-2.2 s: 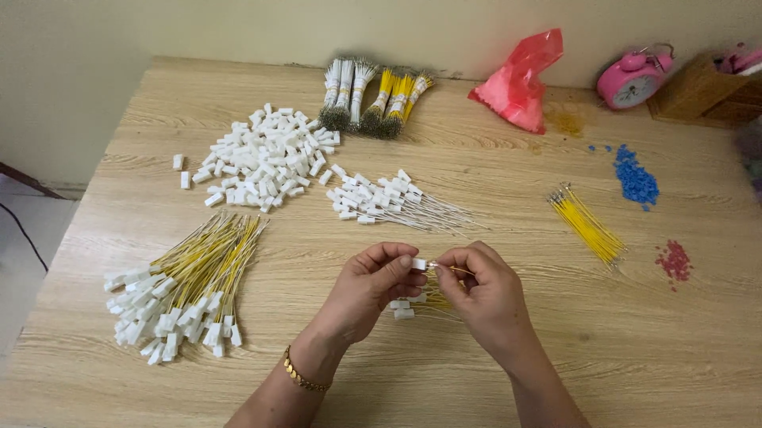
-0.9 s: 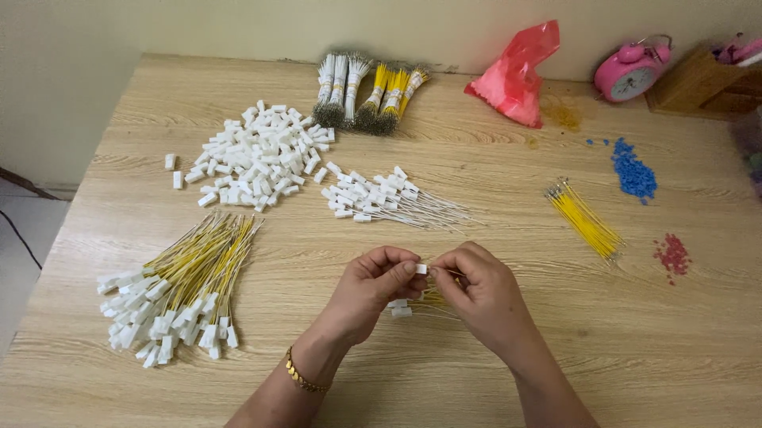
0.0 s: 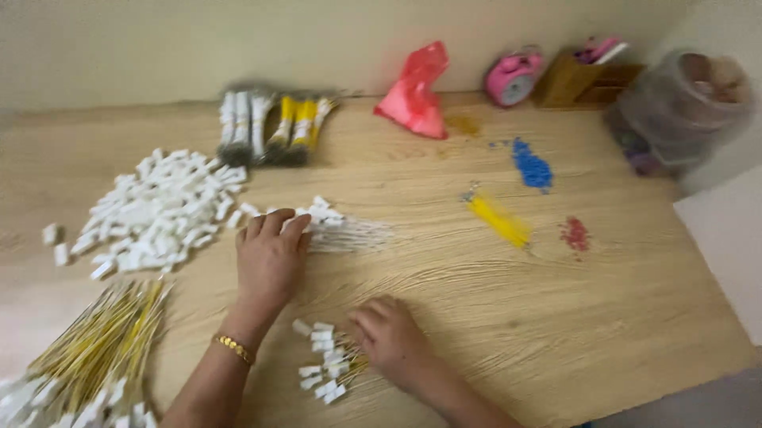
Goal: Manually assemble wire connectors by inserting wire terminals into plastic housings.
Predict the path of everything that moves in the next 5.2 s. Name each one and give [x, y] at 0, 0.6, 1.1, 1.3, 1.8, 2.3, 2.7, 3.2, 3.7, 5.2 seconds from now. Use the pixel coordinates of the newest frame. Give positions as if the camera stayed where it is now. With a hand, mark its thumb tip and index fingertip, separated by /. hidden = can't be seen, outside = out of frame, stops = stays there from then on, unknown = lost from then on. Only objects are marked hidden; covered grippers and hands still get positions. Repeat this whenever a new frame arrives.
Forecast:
white connector with wire: hidden hidden hidden hidden [313, 249] [327, 285] [327, 293] [330, 299] [332, 309] hidden
small bunch of yellow wires: hidden hidden [487, 187] [506, 171] [436, 214] [373, 282] [368, 294] [367, 296] [359, 302] [370, 280]
pile of white-wired connectors: [312, 226] [300, 231] [291, 244] [288, 247] [260, 270] stops
left hand: [306, 237]/[306, 219] [338, 218]/[337, 212] [340, 236]/[339, 224] [334, 233]/[335, 225] [318, 243]/[321, 234] [319, 289]/[328, 277] [310, 292]/[326, 282] [313, 297]/[329, 289] [318, 306]/[331, 298] [338, 285]/[342, 279]
right hand: [348, 330]/[351, 319] [490, 196]/[494, 196] [489, 190]/[494, 189] [503, 176]/[507, 175] [424, 227]/[422, 222] [351, 291]/[347, 286] [352, 302]/[353, 289] [346, 306]/[352, 301] [341, 311]/[357, 314] [359, 290]/[359, 289]

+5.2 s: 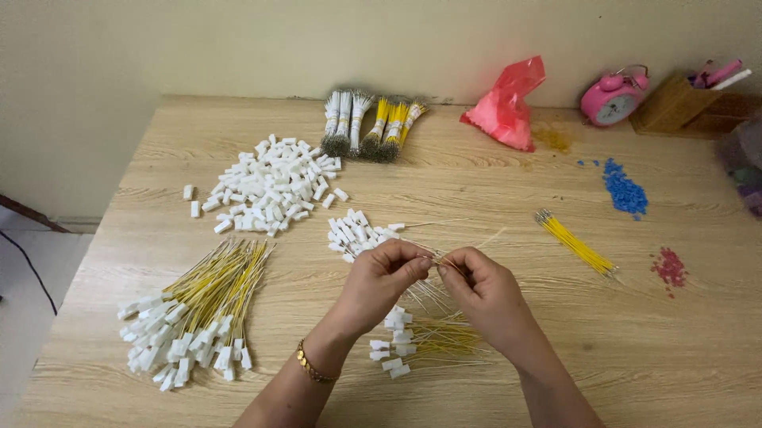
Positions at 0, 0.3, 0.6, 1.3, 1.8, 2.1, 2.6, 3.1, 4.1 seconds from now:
small bunch of yellow wires: [454, 265] [458, 269] [465, 267] [458, 275] [451, 277] [439, 292] [447, 276] [450, 258] [461, 273]
white connector with wire: [423, 260] [423, 259] [423, 264] [427, 273] [425, 280] [413, 299] hidden hidden hidden
white connector with wire: hidden hidden hidden hidden hidden hidden [403, 215] [418, 257] [427, 274]
left hand: [425, 264]/[428, 260] [420, 262]/[427, 258] [423, 268]/[428, 261] [413, 265]/[427, 264] [412, 270]/[423, 270] [408, 262]/[409, 256] [406, 218]/[398, 216] [421, 260]/[427, 259] [415, 263]/[434, 264]
right hand: [443, 272]/[442, 272] [443, 275]/[444, 273] [447, 272]/[449, 270] [446, 281]/[447, 271] [440, 283]/[443, 285] [434, 304]/[438, 314] [448, 281]/[442, 279] [450, 265]/[449, 265] [444, 281]/[445, 274]

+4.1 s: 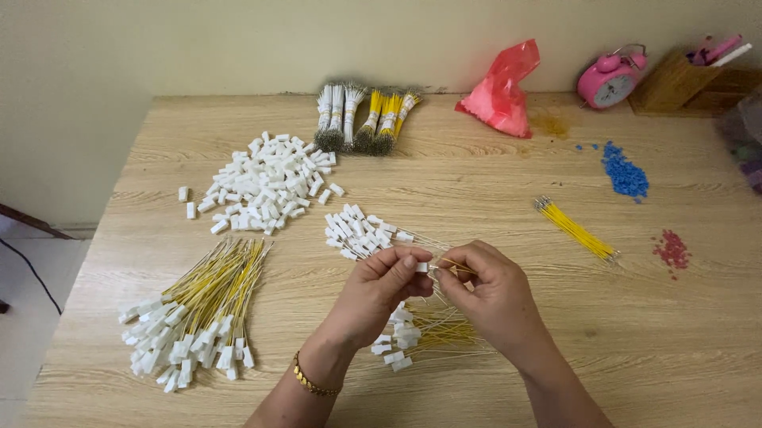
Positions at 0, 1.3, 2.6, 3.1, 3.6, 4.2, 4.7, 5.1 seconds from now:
small bunch of yellow wires: [456, 266] [449, 287] [451, 269] [446, 272] [436, 290] hidden hidden hidden
white connector with wire: [423, 267] [415, 311] [415, 311] [415, 311] [415, 311] hidden hidden hidden
white connector with wire: [404, 237] [403, 231] [415, 263] [422, 270] [417, 292] hidden hidden hidden
white connector with wire: hidden hidden hidden hidden hidden hidden [402, 223] [390, 234]
small bunch of yellow wires: hidden hidden hidden hidden hidden hidden [572, 207] [607, 188]
left hand: [410, 257]/[429, 257] [404, 239]/[403, 228] [403, 262]/[411, 253] [410, 269]/[416, 263] [402, 267]/[409, 255] [401, 221]/[396, 219] [394, 234]/[394, 226] [394, 246]/[393, 227]
right hand: [439, 275]/[441, 267] [447, 297]/[438, 287] [442, 272]/[446, 266] [440, 275]/[442, 270] [434, 297]/[439, 301] [550, 216]/[553, 211] [572, 207]/[581, 208] [596, 187]/[598, 180]

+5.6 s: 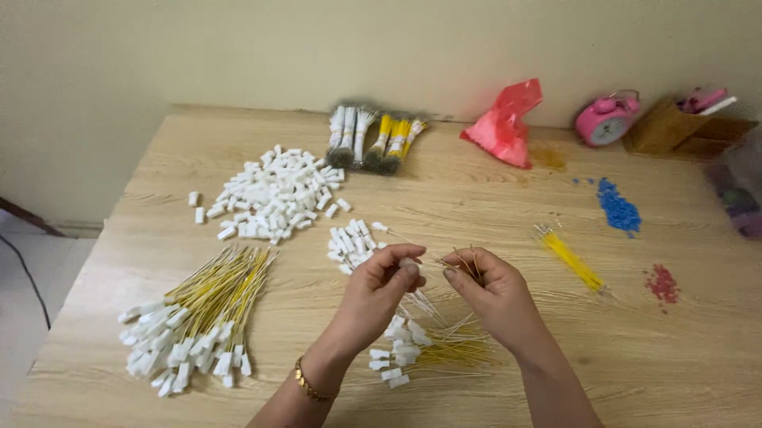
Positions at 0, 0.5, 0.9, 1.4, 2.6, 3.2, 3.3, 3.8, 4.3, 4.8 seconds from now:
white connector with wire: [408, 264] [413, 275] [409, 266] [415, 270] [408, 297] [420, 326] stops
small bunch of yellow wires: [469, 267] [458, 275] [460, 274] [459, 276] [428, 300] [454, 279] [473, 271] [472, 285] [459, 290] [452, 291]
white connector with wire: [380, 226] [380, 226] [380, 226] [380, 226] [380, 226] [381, 216] [374, 233] [406, 254] [412, 280] [412, 287]
pile of white-wired connectors: [355, 246] [355, 246] [355, 246] [355, 246] [355, 246] [355, 246] [355, 246] [366, 241] [376, 240] [376, 240]
left hand: [413, 267]/[424, 256] [415, 269]/[420, 276] [405, 267]/[413, 256] [409, 273]/[417, 263] [402, 293]/[412, 275] [382, 222]/[377, 217] [381, 234]/[373, 232] [408, 260]/[403, 254] [409, 280]/[418, 275] [407, 288]/[416, 279]
right hand: [450, 275]/[445, 265] [439, 281]/[437, 278] [440, 284]/[439, 277] [438, 282]/[442, 273] [420, 306]/[423, 303] [453, 287]/[444, 286] [467, 283]/[459, 270] [461, 290]/[459, 284] [438, 291]/[435, 285] [443, 296]/[445, 287]

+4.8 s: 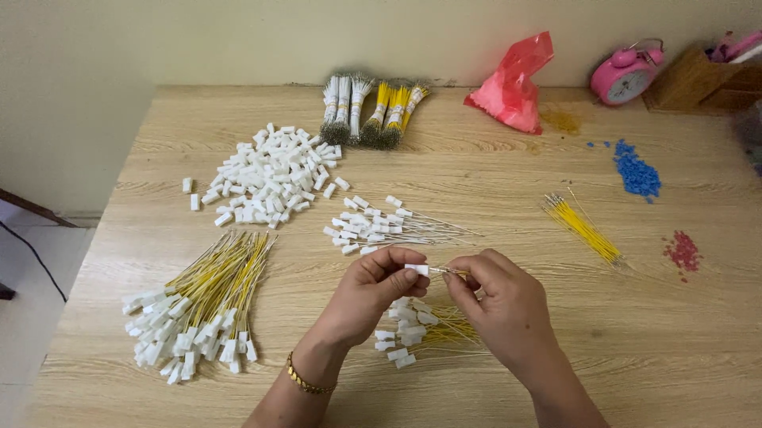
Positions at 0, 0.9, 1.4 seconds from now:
small bunch of yellow wires: [460, 275] [441, 278] [454, 256]
left hand: [412, 272]/[421, 262] [416, 270]/[424, 263] [396, 204]/[399, 195]
right hand: [450, 280]/[452, 270] [431, 284]/[434, 285] [448, 267]/[446, 260]

